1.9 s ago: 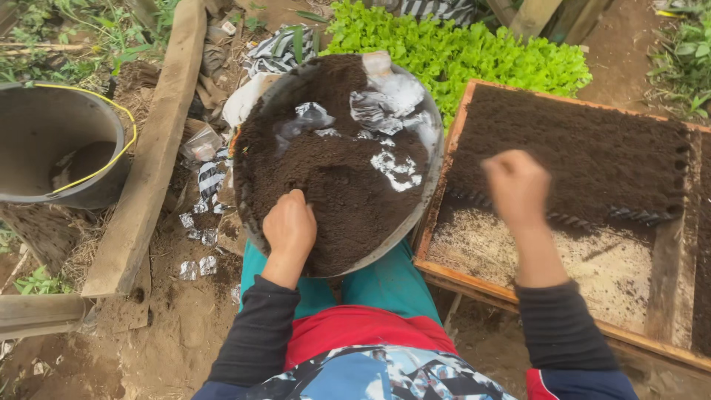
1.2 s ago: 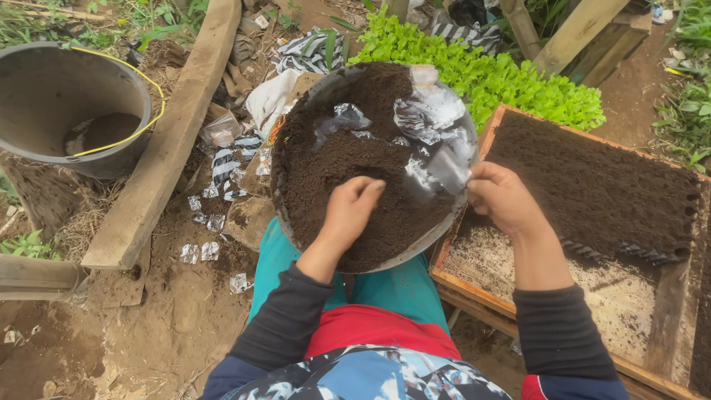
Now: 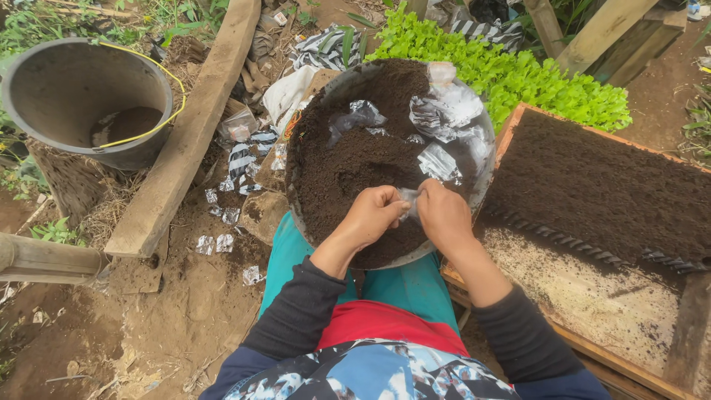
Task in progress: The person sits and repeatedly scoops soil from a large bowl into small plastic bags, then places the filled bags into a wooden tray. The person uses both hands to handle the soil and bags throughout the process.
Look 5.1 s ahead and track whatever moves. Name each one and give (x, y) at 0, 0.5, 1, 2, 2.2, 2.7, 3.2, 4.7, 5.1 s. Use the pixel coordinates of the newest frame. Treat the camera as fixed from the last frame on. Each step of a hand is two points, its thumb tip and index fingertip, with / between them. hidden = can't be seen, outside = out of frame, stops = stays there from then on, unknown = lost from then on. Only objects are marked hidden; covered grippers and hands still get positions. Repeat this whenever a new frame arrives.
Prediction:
small clear plastic bag: (408, 202) (399, 194) (384, 185) (386, 188) (387, 190) (386, 188) (356, 188) (527, 183) (671, 270)
left hand: (406, 206)/(403, 211) (390, 188)/(398, 196) (378, 182)/(382, 179) (384, 192)/(393, 191) (382, 198)/(394, 195) (387, 192)/(399, 192) (340, 155)/(354, 170) (361, 160)/(372, 173) (367, 170)/(370, 182)
right hand: (426, 190)/(422, 194) (409, 192)/(405, 189) (379, 207)/(377, 199) (400, 139)/(403, 128) (406, 149)/(409, 131) (407, 208)/(394, 203) (384, 178)/(389, 160) (531, 193)/(547, 183) (668, 272)/(683, 269)

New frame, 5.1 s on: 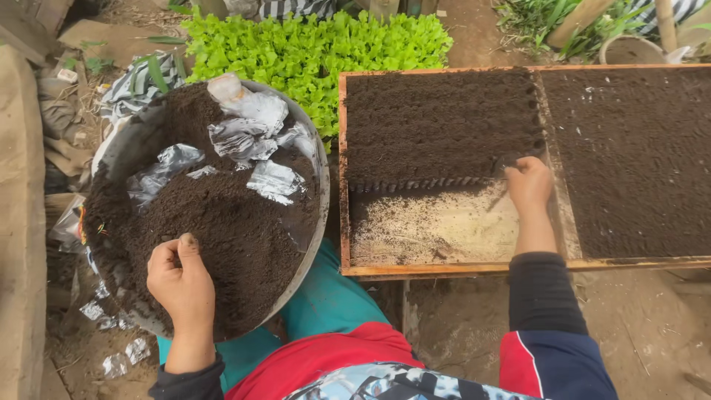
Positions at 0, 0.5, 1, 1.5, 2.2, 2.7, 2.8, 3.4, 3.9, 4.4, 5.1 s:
small clear plastic bag: hidden hidden hidden (216, 249) (178, 266) (143, 280) (161, 272) (201, 262) (183, 276) (175, 269) (211, 242)
left hand: (178, 238)/(190, 247) (184, 240)/(193, 247) (166, 254)/(174, 257) (218, 247)/(224, 254) (167, 260)/(167, 250) (123, 269)/(132, 256) (144, 271)/(139, 250) (201, 258)/(218, 254) (163, 249)/(191, 251) (123, 248)/(160, 255) (162, 237)/(203, 226)
right hand: (507, 171)/(516, 164) (484, 164)/(477, 152) (270, 227)/(278, 224) (236, 227)/(235, 215) (219, 308)/(209, 291) (190, 279)/(178, 257) (171, 236)/(170, 219) (204, 238)/(187, 218) (199, 285)/(179, 274) (196, 248)/(186, 228) (215, 251)/(219, 224)

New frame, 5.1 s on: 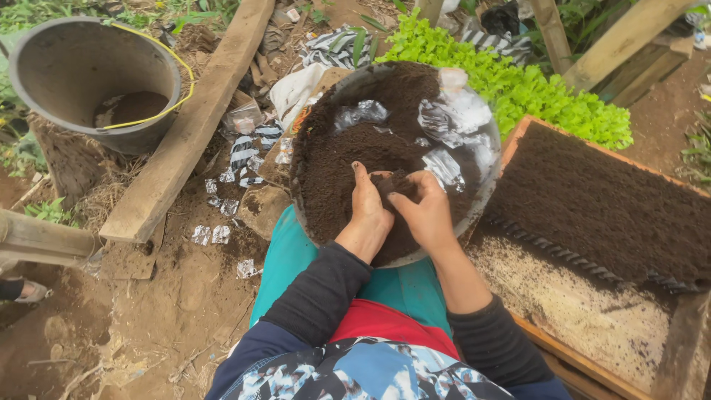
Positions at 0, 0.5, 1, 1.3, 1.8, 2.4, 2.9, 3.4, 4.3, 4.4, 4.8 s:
small clear plastic bag: (391, 189) (674, 294) hidden hidden hidden hidden hidden hidden hidden hidden hidden
small clear plastic bag: hidden hidden hidden hidden (446, 175) (421, 216) (396, 205) (341, 181) (382, 199) stops
left hand: (356, 164)/(386, 174) (373, 174)/(378, 183) (378, 180)/(382, 186) (373, 180)/(376, 181) (350, 181)/(354, 186) (421, 212)/(421, 218) (399, 211)/(393, 187) (328, 169)/(336, 161) (382, 209)/(396, 195) (385, 209)/(395, 192) (379, 204)/(395, 196)
right hand: (396, 197)/(412, 179) (664, 282)/(689, 285) (656, 288)/(658, 289) (599, 221)/(603, 218) (452, 192)/(459, 189) (449, 201)/(449, 193) (407, 209)/(403, 200) (340, 205)/(339, 188) (409, 182)/(416, 169) (404, 180)/(408, 164) (397, 226)/(393, 216)

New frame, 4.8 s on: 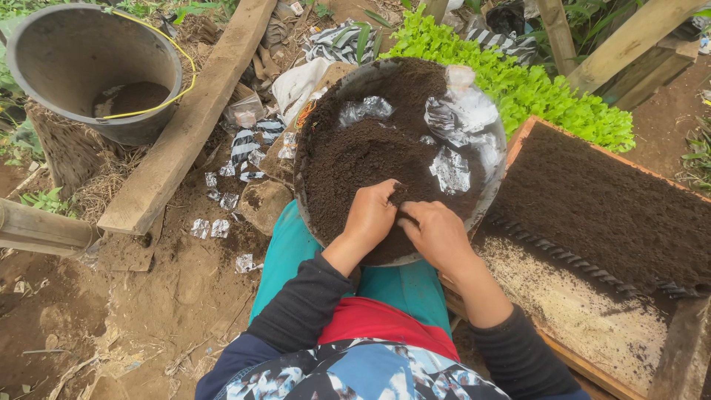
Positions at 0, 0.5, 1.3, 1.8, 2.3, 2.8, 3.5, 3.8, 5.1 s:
small clear plastic bag: (397, 197) (371, 188) (383, 196) (396, 193) (387, 192) (388, 190) (653, 270) (688, 300) hidden
left hand: (388, 201)/(405, 193) (365, 150)/(376, 169) (349, 166)/(381, 178) (364, 157)/(390, 172) (378, 148)/(388, 169) (354, 148)/(390, 161) (400, 174)/(394, 177) (396, 176)/(386, 180) (342, 167)/(342, 173)
right hand: (406, 223)/(403, 213) (391, 232)/(406, 216) (402, 149)/(415, 137) (392, 207)/(400, 187) (369, 220)/(370, 212) (402, 157)/(420, 143) (653, 265)/(673, 262) (702, 300)/outside (430, 186)/(438, 154)

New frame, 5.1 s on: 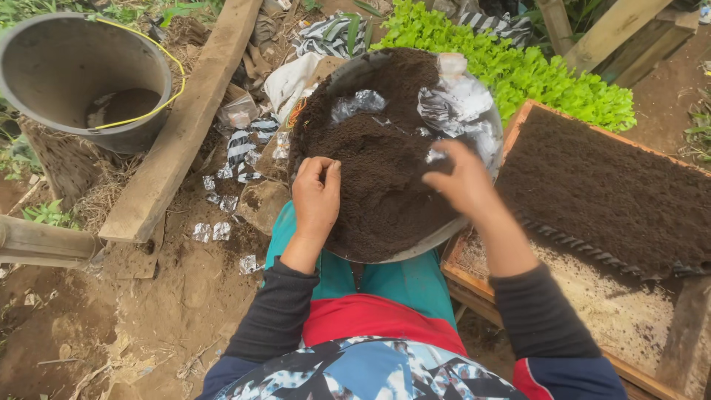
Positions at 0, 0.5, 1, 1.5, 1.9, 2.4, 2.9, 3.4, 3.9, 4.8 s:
small clear plastic bag: hidden (452, 164) (448, 161) (451, 162) (447, 191) (401, 186) (368, 173) (372, 193) (391, 191) (378, 185)
left hand: (335, 165)/(336, 171) (339, 162)/(343, 170) (364, 168)/(368, 174) (379, 169)/(384, 174) (439, 199)/(437, 180) (400, 175)/(406, 186) (362, 164)/(364, 152) (370, 173)/(379, 160) (391, 198)/(400, 199) (363, 153)/(381, 171)
right hand: (426, 178)/(432, 146) (466, 160)/(462, 158) (465, 163)/(456, 159) (451, 174)/(459, 172) (461, 182)/(455, 180) (406, 209)/(409, 183) (367, 177)/(370, 149) (420, 138)/(413, 136) (419, 161)/(425, 142) (403, 205)/(410, 190)

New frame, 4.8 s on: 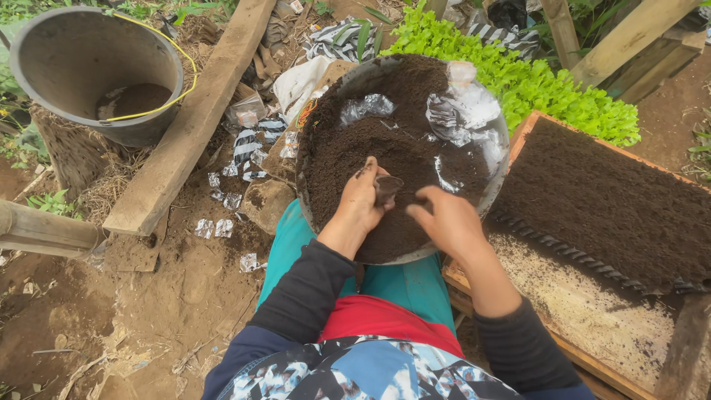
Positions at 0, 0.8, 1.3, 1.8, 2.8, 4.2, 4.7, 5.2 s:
small clear plastic bag: (386, 189) (393, 191) (529, 194) (695, 299) hidden hidden hidden hidden
small clear plastic bag: hidden hidden hidden hidden hidden (423, 210) (418, 215) (387, 181)
left hand: (372, 157)/(389, 175) (360, 167)/(393, 176) (389, 159)/(406, 175) (400, 166)/(400, 181) (373, 176)/(378, 180) (414, 195)/(421, 210) (406, 202)/(405, 205) (375, 173)/(383, 166)
right hand: (410, 210)/(417, 196) (407, 156)/(425, 143) (532, 200)/(552, 193) (705, 304)/outside (466, 141)/(474, 138) (434, 209)/(436, 205) (427, 211)/(430, 201) (363, 235)/(362, 213)

